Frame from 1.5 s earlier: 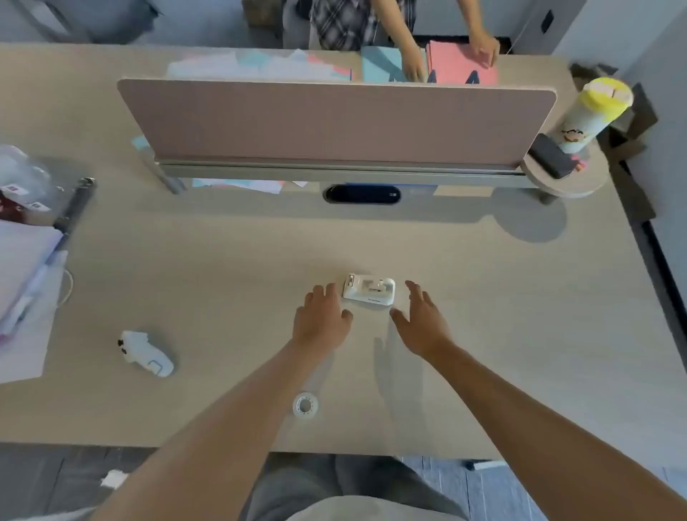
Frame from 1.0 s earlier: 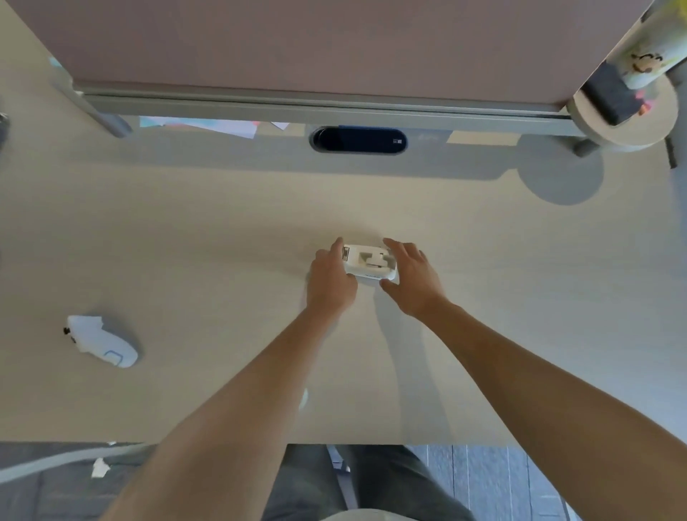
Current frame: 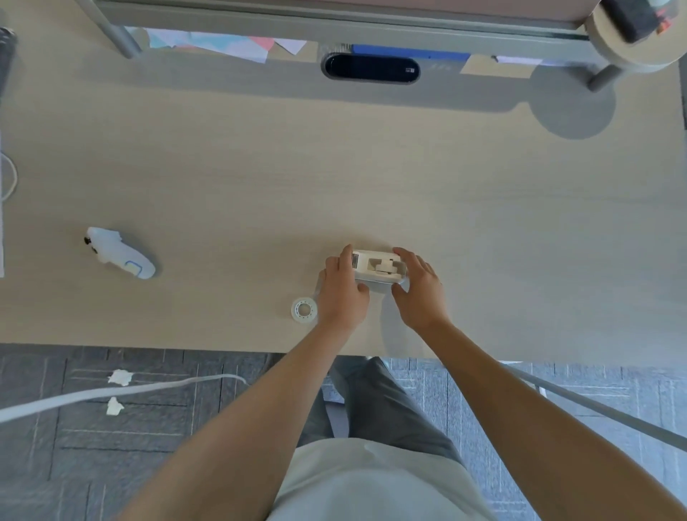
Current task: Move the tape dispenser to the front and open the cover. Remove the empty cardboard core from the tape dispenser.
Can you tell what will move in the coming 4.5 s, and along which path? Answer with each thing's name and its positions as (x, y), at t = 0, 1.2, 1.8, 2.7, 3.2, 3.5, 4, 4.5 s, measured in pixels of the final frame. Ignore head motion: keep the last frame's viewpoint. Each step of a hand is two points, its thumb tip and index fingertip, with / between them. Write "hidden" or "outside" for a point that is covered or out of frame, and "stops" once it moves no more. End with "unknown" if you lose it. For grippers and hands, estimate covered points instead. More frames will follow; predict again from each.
white tape dispenser: (379, 267) (379, 300) (372, 308) (363, 345) stops
empty white tape core ring: (383, 264) (387, 284) (386, 289) (386, 317) (359, 346) (357, 350) (358, 345) (361, 338)
small white square spindle: (383, 265) (387, 287) (387, 299) (387, 318) (359, 348) (357, 351) (358, 346) (360, 338)
left hand: (357, 286)/(347, 249) (377, 315)/(350, 282) (381, 325)/(368, 294) (361, 342)/(355, 326) (351, 350)/(352, 342) (349, 361)/(350, 348) (348, 357)/(351, 345) (349, 341)/(353, 341)
right hand: (398, 286)/(397, 251) (402, 296)/(404, 266) (380, 294)/(376, 285) (396, 321)/(391, 320) (365, 360)/(360, 342) (364, 360)/(358, 341) (363, 350)/(356, 339) (366, 341)/(357, 333)

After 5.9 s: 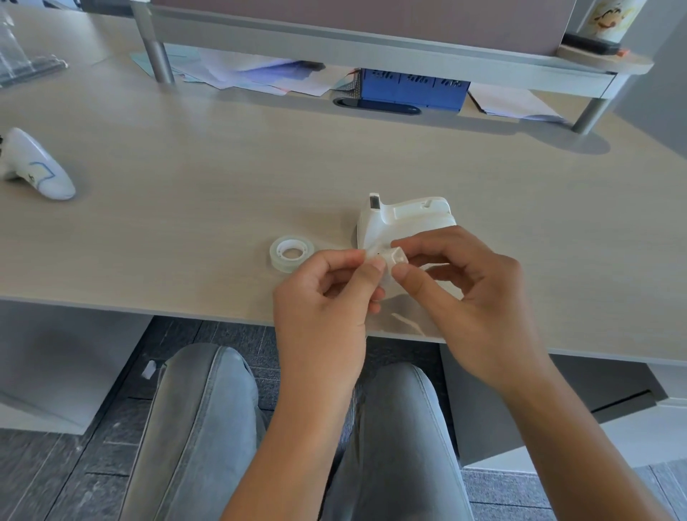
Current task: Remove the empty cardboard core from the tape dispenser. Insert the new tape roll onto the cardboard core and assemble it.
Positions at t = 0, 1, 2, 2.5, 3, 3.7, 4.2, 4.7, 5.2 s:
clear tape roll: (292, 254) (302, 255) (395, 215) (393, 230) (394, 236) (398, 242) (406, 247) (414, 249) (415, 251)
empty white tape core ring: (383, 263) (371, 279) hidden hidden hidden hidden hidden hidden hidden
small white square spindle: (396, 259) (394, 253) (415, 223) (409, 236) (411, 242) (415, 246) (422, 249) (426, 250) (419, 254)
left hand: (377, 261)/(374, 259) (299, 273)/(306, 254) (403, 239)/(413, 216) (397, 253)/(406, 226) (396, 255)/(414, 226) (400, 264)/(412, 238) (404, 257)/(426, 231) (411, 264)/(431, 242) (423, 259)/(422, 238)
right hand: (400, 263)/(397, 249) (394, 257)/(395, 238) (421, 240)/(417, 202) (425, 239)/(418, 219) (433, 239)/(420, 225) (428, 256)/(423, 232) (433, 255)/(425, 228) (444, 254)/(444, 235) (452, 258)/(425, 246)

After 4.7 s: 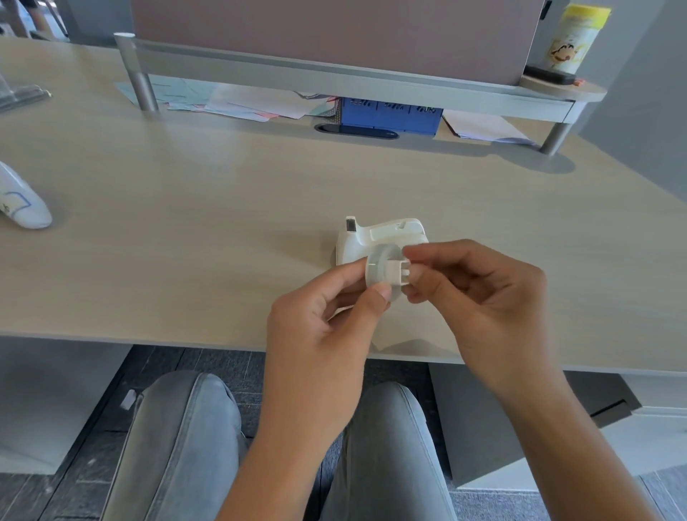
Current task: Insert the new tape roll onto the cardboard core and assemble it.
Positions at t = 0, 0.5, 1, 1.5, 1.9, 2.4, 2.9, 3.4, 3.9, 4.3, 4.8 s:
clear tape roll: (383, 272) (384, 273) (383, 281) (387, 287) (394, 290) (397, 293) (401, 297) (403, 298) (405, 300) (405, 301) (423, 274)
small white square spindle: (397, 272) (390, 276) (384, 281) (389, 287) (397, 291) (401, 294) (404, 298) (405, 299) (407, 301) (407, 302) (410, 280)
left hand: (383, 286)/(399, 265) (393, 281)/(391, 261) (380, 289)/(377, 274) (383, 297)/(379, 281) (391, 301)/(389, 282) (402, 302)/(394, 283) (397, 301)/(395, 283) (398, 304)/(398, 286) (406, 312)/(402, 288) (402, 312)/(402, 290) (387, 287)/(409, 266)
right hand: (414, 275)/(412, 257) (420, 279)/(396, 268) (406, 280)/(397, 270) (412, 281)/(398, 273) (420, 286)/(400, 276) (424, 289)/(401, 282) (428, 292)/(406, 284) (430, 298)/(410, 290) (430, 300)/(413, 292) (431, 301)/(411, 294) (448, 278)/(429, 264)

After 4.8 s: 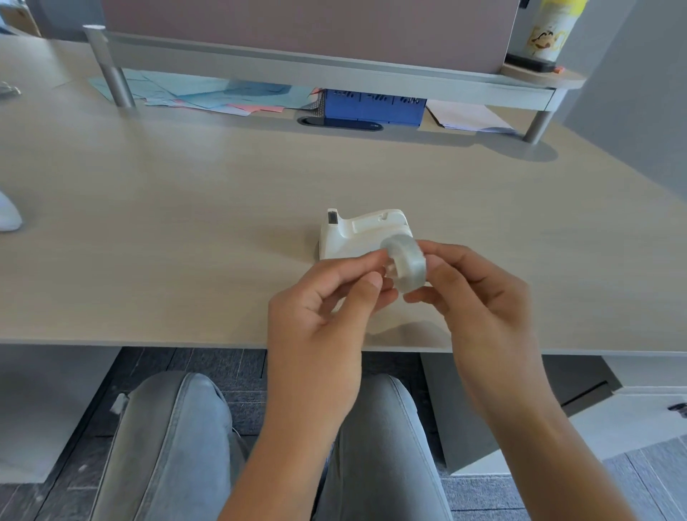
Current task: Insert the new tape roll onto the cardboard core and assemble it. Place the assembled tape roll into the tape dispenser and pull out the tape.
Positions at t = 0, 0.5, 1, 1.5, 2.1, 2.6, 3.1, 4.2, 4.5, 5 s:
clear tape roll: (404, 263) (405, 266) (407, 269) (406, 197) (387, 215) (379, 219) (380, 219) (390, 216) (384, 219) (382, 218)
small white square spindle: (391, 270) (404, 268) (406, 271) (406, 200) (386, 219) (384, 222) (382, 223) hidden hidden hidden
left hand: (368, 278)/(389, 255) (394, 275)/(395, 255) (394, 281)/(393, 258) (368, 257)/(352, 220) (372, 264)/(355, 226) (368, 261)/(355, 224) (370, 240)/(352, 208) (363, 189)/(378, 198) (327, 182)/(337, 193) (289, 199)/(296, 201)
right hand: (429, 267)/(410, 253) (422, 278)/(410, 259) (422, 282)/(412, 264) (409, 202)/(412, 193) (390, 220)/(388, 210) (399, 213)/(389, 210) (396, 218)/(394, 208) (387, 220)/(396, 197) (374, 214)/(384, 195) (375, 215)/(381, 200)

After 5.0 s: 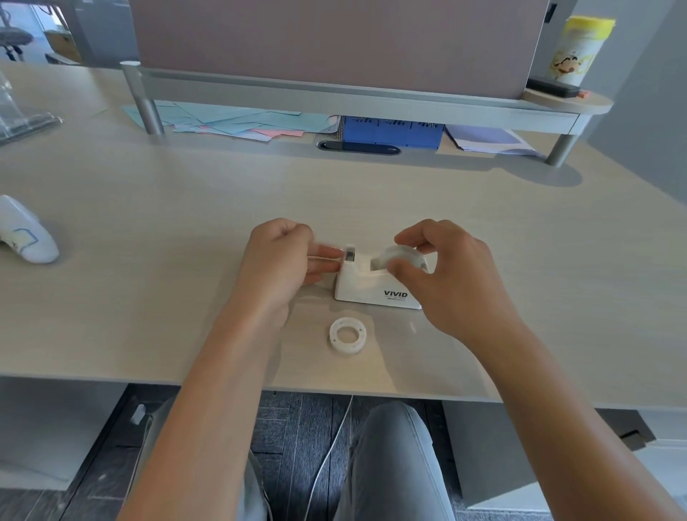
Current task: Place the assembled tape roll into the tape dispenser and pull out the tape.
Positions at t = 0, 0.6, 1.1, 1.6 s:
white tape dispenser: (380, 284) (366, 281) (358, 283) (379, 283)
left hand: (306, 239)/(313, 241) (281, 248)/(289, 244) (270, 242)/(275, 233) (331, 294)/(343, 250)
right hand: (391, 257)/(398, 240) (364, 232)/(379, 228) (348, 238)/(370, 227) (407, 256)/(420, 236)

